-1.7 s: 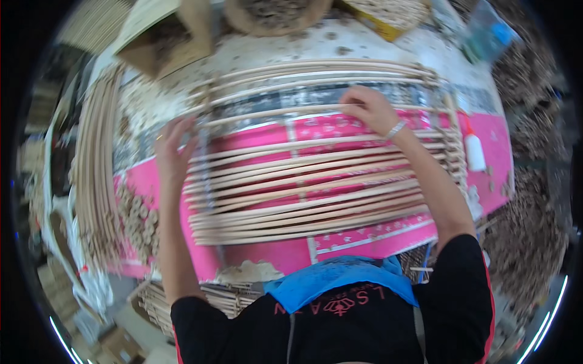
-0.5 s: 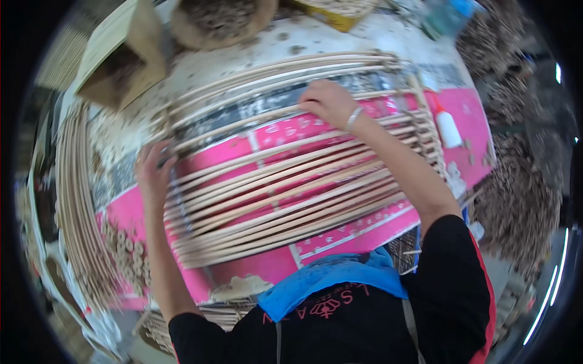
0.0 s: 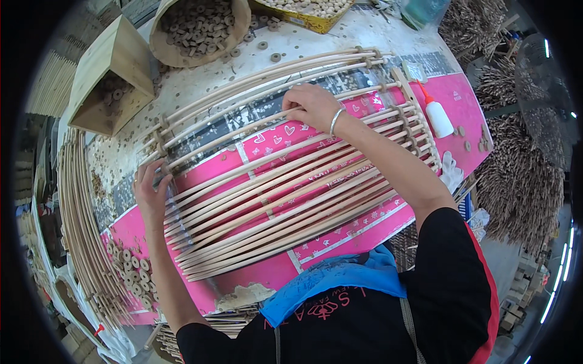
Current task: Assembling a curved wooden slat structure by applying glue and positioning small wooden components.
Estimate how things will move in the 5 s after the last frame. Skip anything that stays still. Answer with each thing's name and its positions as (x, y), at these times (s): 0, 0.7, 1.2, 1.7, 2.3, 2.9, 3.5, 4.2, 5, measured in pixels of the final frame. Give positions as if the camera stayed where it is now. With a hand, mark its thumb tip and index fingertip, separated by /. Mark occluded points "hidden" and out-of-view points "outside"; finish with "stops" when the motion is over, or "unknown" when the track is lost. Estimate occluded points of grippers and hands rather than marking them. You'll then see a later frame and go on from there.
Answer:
long wooden dowel: (273, 117) (263, 109) (258, 102) stops
long wooden dowel: (281, 153) (281, 153) (281, 153) (271, 147) (254, 147) (245, 160) (234, 151) (240, 141) (250, 136)
small brown wooden ring: hidden hidden hidden (137, 260) (131, 248) (139, 231) (149, 211) (151, 194) (172, 178)
left hand: (167, 177)/(160, 161) (174, 167)/(164, 153) (139, 203)/(131, 192) (146, 258)/(136, 250) (140, 251)/(135, 246) (134, 235)/(139, 225) (140, 215)/(128, 211) (150, 197)/(125, 200) (178, 184)/(168, 170)
right hand: (287, 116)/(289, 109) (292, 99)/(295, 95) (314, 126)/(317, 119) (318, 138)/(317, 132) (313, 133)/(313, 129) (301, 140)/(300, 135) (291, 132)/(291, 126) (288, 127)/(291, 122) (295, 117)/(299, 117)

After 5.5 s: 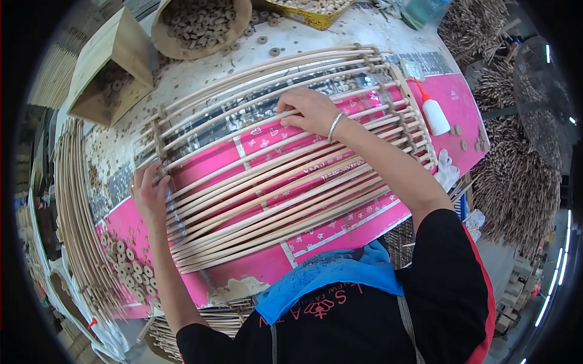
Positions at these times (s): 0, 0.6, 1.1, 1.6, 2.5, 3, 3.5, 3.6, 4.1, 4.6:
long wooden dowel: (269, 121) (264, 114) (255, 103) (255, 96) stops
long wooden dowel: (278, 145) (278, 145) (278, 145) (278, 145) (259, 129) (255, 130) (246, 128) (246, 127) (264, 119) (251, 125)
small brown wooden ring: (165, 170) (163, 162) (162, 153) stops
small brown wooden ring: hidden hidden hidden (106, 242) (129, 215) (136, 202) (145, 188) (150, 178) (151, 174) (160, 173)
left hand: (166, 179)/(157, 164) (165, 174)/(153, 157) (145, 174)/(126, 160) (114, 245)/(104, 238) (133, 218)/(130, 208) (133, 206)/(139, 196) (142, 187)/(150, 181) (144, 180)/(153, 175) (145, 179)/(151, 172) (165, 176)/(154, 157)
right hand: (282, 121)/(284, 110) (290, 107)/(291, 102) (291, 71)/(292, 67) (299, 70)/(297, 64) (302, 128)/(301, 121) (300, 126)/(297, 120) (290, 123)/(291, 116) (293, 121)/(294, 115) (281, 118)/(285, 115) (291, 120)/(291, 111)

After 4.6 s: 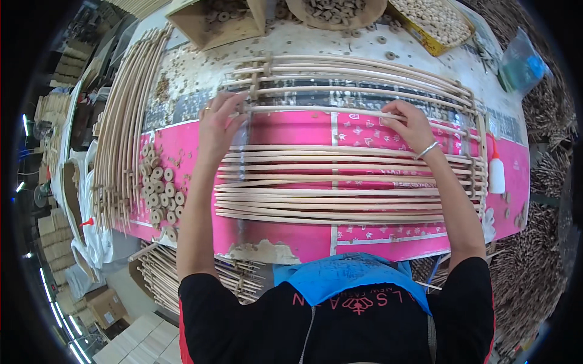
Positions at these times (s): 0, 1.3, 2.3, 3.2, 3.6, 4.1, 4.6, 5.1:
long wooden dowel: (342, 109) (345, 89) stops
long wooden dowel: (346, 148) (346, 148) (346, 148) (336, 119) (334, 122) (333, 114) (351, 113) (345, 111)
small brown wooden ring: (245, 109) (248, 92) hidden hidden hidden hidden hidden hidden
small brown wooden ring: hidden hidden (158, 167) (193, 137) (200, 131) (221, 121) (222, 118) (233, 116)
left hand: (245, 116)/(244, 93) (236, 104)/(219, 76) (169, 175)/(161, 162) (189, 141)/(193, 133) (192, 133)/(203, 126) (213, 120)/(222, 119) (216, 118)/(224, 118) (217, 123)/(218, 120)
right hand: (385, 121)/(388, 113) (398, 99)/(399, 95) (400, 132)/(401, 128) (394, 135)/(393, 132) (395, 136)/(394, 132) (387, 130)/(390, 123) (376, 119)/(381, 116) (376, 116)/(378, 115)

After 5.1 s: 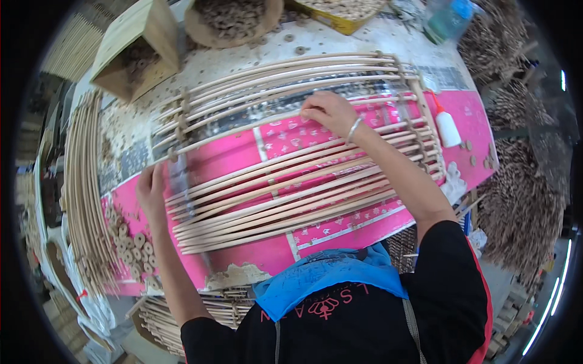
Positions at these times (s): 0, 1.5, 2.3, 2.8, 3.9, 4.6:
long wooden dowel: (291, 156) (291, 156) (291, 156) (281, 150) (267, 142) (261, 137)
small brown wooden ring: (173, 156) (183, 146) stops
small brown wooden ring: hidden hidden hidden (142, 235) (152, 196) (168, 175)
left hand: (161, 166)/(162, 163) (166, 164)/(157, 153) (154, 183)/(149, 172) (141, 232)/(134, 223) (144, 204)/(148, 193) (158, 180)/(166, 175)
right hand: (304, 114)/(307, 112) (327, 114)/(328, 107) (322, 131)/(324, 126) (340, 140)/(339, 135) (334, 129)/(331, 126) (325, 126)/(326, 120)

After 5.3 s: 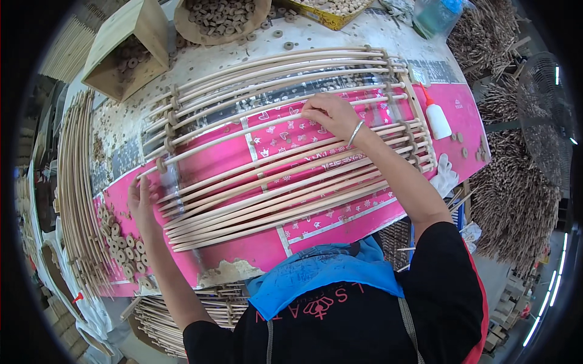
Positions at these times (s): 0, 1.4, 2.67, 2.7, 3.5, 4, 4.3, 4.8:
long wooden dowel: (278, 121) (261, 126) (260, 108) stops
long wooden dowel: (287, 153) (287, 153) (273, 149) (272, 147) (263, 140) (262, 140) (260, 138) (254, 136)
small brown wooden ring: (161, 165) (171, 162) (167, 154) stops
small brown wooden ring: hidden hidden (132, 235) (131, 237) (130, 217) (142, 193) (144, 193) (159, 177)
left hand: (143, 178)/(143, 174) (176, 169)/(168, 153) (134, 238)/(122, 231) (137, 239)/(125, 231) (133, 221)/(127, 210) (140, 199)/(142, 185) (140, 196)/(144, 185) (154, 179)/(160, 175)
right hand: (303, 115)/(306, 113) (310, 114)/(312, 108) (321, 133)/(318, 127) (322, 135)/(319, 129) (320, 130)/(319, 129) (319, 129)/(318, 128) (318, 127)/(317, 127) (313, 128)/(312, 122)

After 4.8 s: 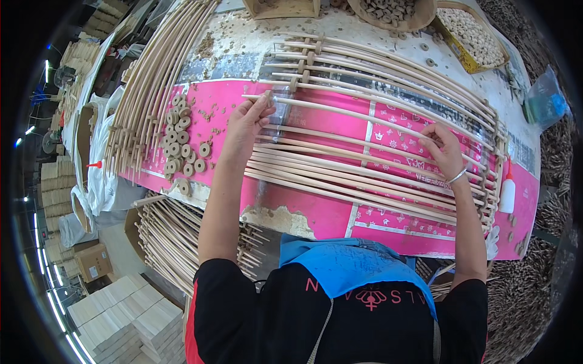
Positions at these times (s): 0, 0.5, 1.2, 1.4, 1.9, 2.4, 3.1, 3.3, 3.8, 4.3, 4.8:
long wooden dowel: (366, 117) (385, 123) (370, 118) (372, 118) (372, 116) (375, 114) (382, 112) stops
long wooden dowel: (366, 143) (366, 143) (366, 143) (366, 143) (366, 143) (366, 143) (363, 132) (364, 131) (360, 131) (360, 125) (379, 134)
small brown wooden ring: (269, 98) (269, 94) (281, 99) (285, 99) (287, 97) stops
small brown wooden ring: (205, 149) (205, 149) (205, 149) (205, 149) (205, 149) (205, 149) (204, 150) (206, 147) (234, 117) (262, 112) (268, 109)
left hand: (262, 97)/(267, 99) (261, 94)/(266, 91) (278, 111)/(280, 88) (281, 109)/(283, 90) (283, 107)/(283, 89) (274, 102)/(271, 81) (211, 158)/(204, 140) (211, 152)/(206, 137) (228, 118)/(235, 109) (257, 109)/(233, 91) (261, 111)/(240, 87)
right hand: (422, 141)/(423, 136) (413, 132)/(417, 130) (418, 132)/(420, 132) (418, 131)/(420, 129) (417, 129)/(421, 127) (420, 126)/(425, 123) (416, 152)/(419, 146) (418, 153)/(421, 146) (416, 153)/(419, 147) (412, 144)/(415, 138) (404, 143)/(410, 140)

